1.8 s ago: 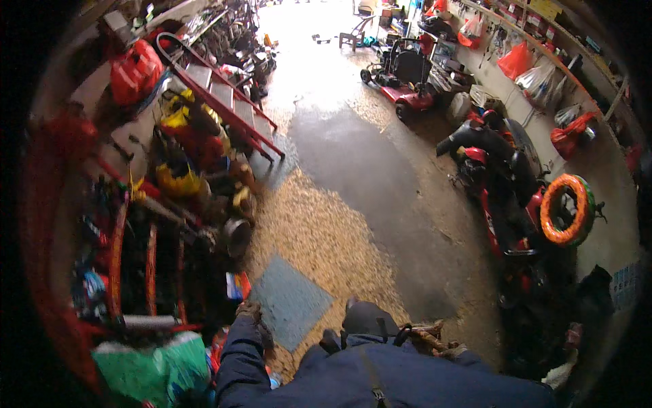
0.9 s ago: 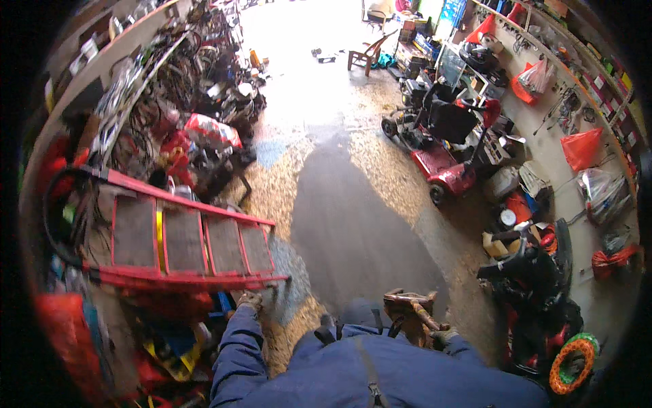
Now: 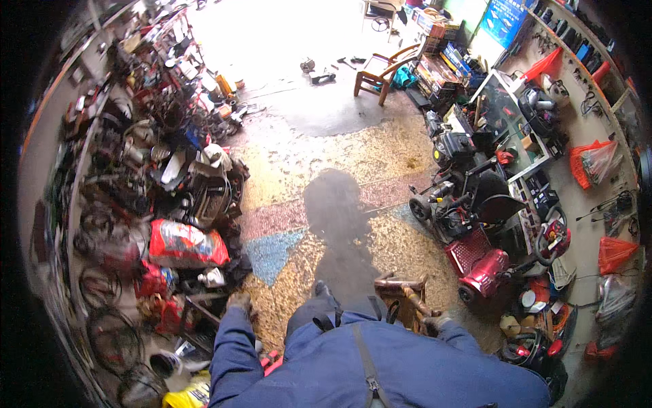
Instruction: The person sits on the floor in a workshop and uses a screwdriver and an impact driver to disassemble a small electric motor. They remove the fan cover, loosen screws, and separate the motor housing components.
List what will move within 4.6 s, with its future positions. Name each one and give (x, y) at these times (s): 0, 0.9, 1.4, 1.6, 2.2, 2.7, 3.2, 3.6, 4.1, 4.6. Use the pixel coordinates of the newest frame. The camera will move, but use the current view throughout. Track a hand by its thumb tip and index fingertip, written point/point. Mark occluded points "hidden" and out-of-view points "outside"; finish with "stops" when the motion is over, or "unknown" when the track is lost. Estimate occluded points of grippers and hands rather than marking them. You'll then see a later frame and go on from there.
small dark brown wooden chair: (403, 300) (377, 120) (383, 140) (380, 147) (382, 135) (365, 155) (383, 131) (378, 97) (366, 57) (342, 80)
orange wooden chair: (381, 76) (381, 76) (381, 76) (384, 69) (401, 86) (420, 105) (417, 95) stops
left hand: (249, 301)/(246, 299) (297, 88)/(295, 93) (402, 51)/(397, 55) (415, 60)/(408, 61) (431, 79)/(426, 76) (459, 101)/(455, 105) (374, 74)/(369, 76) (336, 58)/(333, 61) (320, 47)/(317, 51) (321, 50)/(319, 52)
right hand: (422, 321)/(430, 316) (385, 161)/(400, 172) (378, 145)/(381, 161) (380, 146)/(375, 157) (381, 126)/(384, 138) (371, 143)/(369, 149) (383, 131)/(390, 145) (386, 108)/(389, 113) (377, 65)/(380, 71) (394, 80)/(395, 82)

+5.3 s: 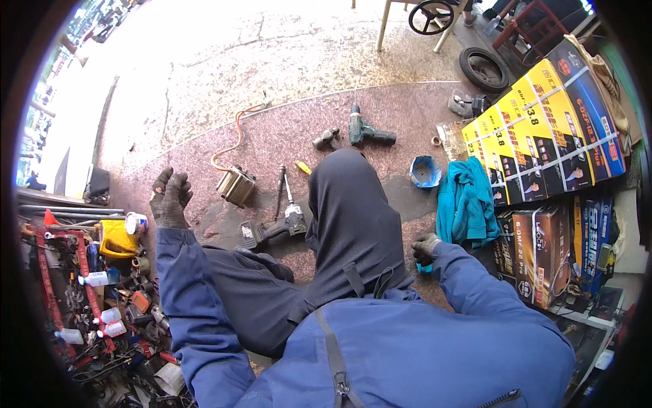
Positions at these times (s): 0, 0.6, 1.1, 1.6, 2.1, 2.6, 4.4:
small dark brown wooden chair: (311, 296) (300, 275) stops
blue plastic bowl: (425, 171) (425, 171) (425, 171) (425, 171) (425, 171) (425, 171) (458, 146)
left hand: (174, 174)/(169, 168) (178, 177)/(174, 176) (184, 163)/(179, 166) (186, 165)/(182, 166) (184, 172)/(180, 174) (183, 175)/(178, 174) (205, 157)/(198, 155)
right hand: (411, 244)/(411, 245) (363, 147)/(365, 146) (347, 140)/(349, 143) (348, 108)/(348, 106) (345, 113)/(343, 110) (338, 113)/(336, 112) (456, 172)/(455, 177)

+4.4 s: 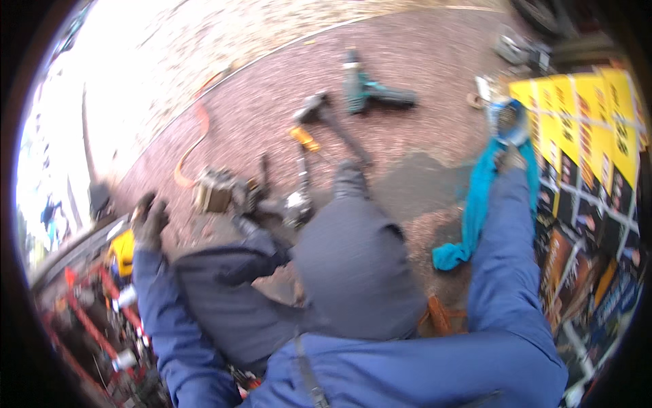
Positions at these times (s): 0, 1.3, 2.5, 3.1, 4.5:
blue plastic bowl: (508, 120) (497, 104) stops
left hand: (157, 202)/(153, 193) (151, 265)/(146, 253) (153, 255)/(148, 243) (178, 205)/(178, 195) unknown
right hand: (497, 144)/(495, 151) (277, 194)/(270, 175) (361, 174)/(369, 170) (158, 134)/(158, 126) (65, 276)/(65, 270)

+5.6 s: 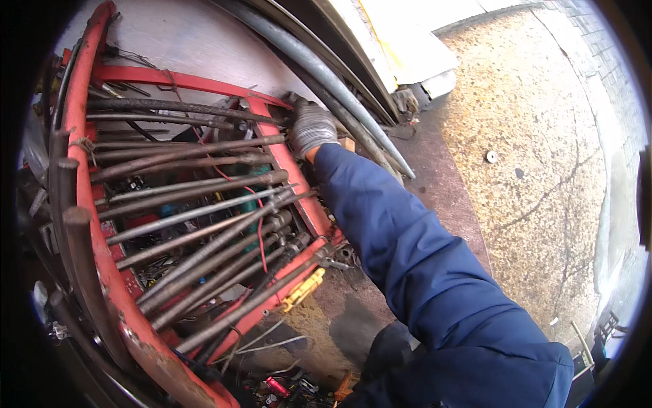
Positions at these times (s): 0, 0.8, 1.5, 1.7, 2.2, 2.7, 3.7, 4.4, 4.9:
finned electric motor with orange cable: (449, 329) (449, 329) (449, 329) (449, 329) (449, 329) (449, 329) (451, 341) (451, 329) (466, 341)
black and yellow long-nose pliers: hidden (444, 388) outside outside (427, 401) (445, 384) (462, 368) (469, 368) (470, 366)
left hand: (167, 297)/(154, 284) (436, 386)/(446, 377) outside (451, 403)/(447, 406) (440, 386)/(435, 390) (445, 353)/(441, 352) (455, 341)/(453, 343) (462, 317)/(460, 318) (467, 328)/(467, 330)
right hand: (297, 118)/(301, 107) (441, 400)/(447, 393) outside outside outside/(429, 405) (435, 394)/(444, 385) (457, 374)/(465, 367) (461, 376)/(471, 368) (463, 373)/(472, 365)

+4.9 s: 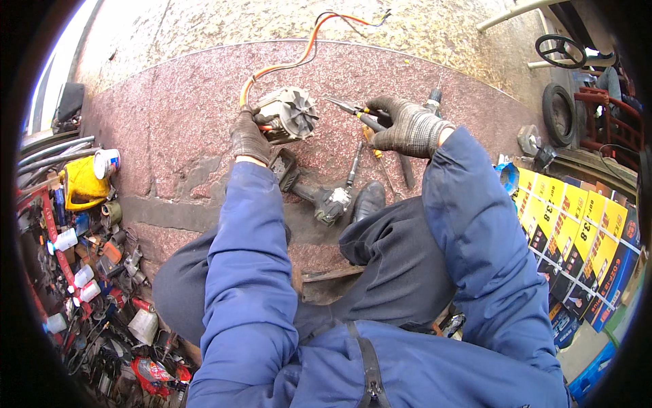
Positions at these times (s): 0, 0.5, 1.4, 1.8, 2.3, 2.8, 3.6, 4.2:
black and yellow long-nose pliers: (360, 111) (341, 127) (313, 95) (254, 118) (258, 100) (298, 111) (304, 101) (303, 104)
left hand: (242, 106)/(257, 107) (248, 112)/(251, 118) (309, 97)/(305, 85) (267, 110)/(273, 99) (256, 112)/(251, 87) (199, 98)/(186, 78) unknown
right hand: (374, 143)/(372, 107) (350, 151)/(352, 126) (300, 65)/(312, 93) (284, 126)/(252, 10) (252, 59)/(256, 81) (291, 77)/(311, 90) (301, 77)/(315, 92) (304, 80)/(316, 95)

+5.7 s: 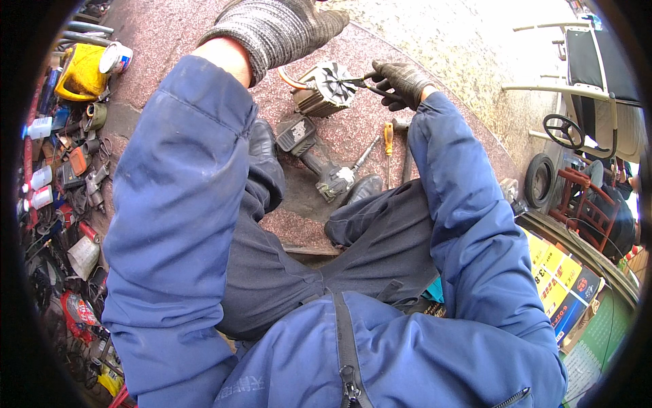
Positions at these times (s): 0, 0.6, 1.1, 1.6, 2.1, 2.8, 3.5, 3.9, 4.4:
black and yellow long-nose pliers: (362, 82) (361, 81) (359, 78) (359, 77) (358, 76) (361, 76) (454, 164) (474, 230) (470, 223)
left hand: (339, 17)/(310, 1) (339, 17)/(310, 4) (334, 10)/outside (335, 12)/outside (334, 15)/(302, 1) (335, 16)/outside (278, 33)/(277, 16) (251, 43)/(250, 29) (214, 52)/(213, 38)
right hand: (373, 63)/(370, 79) (373, 61)/(374, 78) (366, 53)/(369, 69) (362, 53)/(367, 68) (361, 53)/(365, 66) (364, 56)/(367, 64) (465, 158)/(454, 162) (481, 230)/(472, 229) (476, 226)/(469, 224)

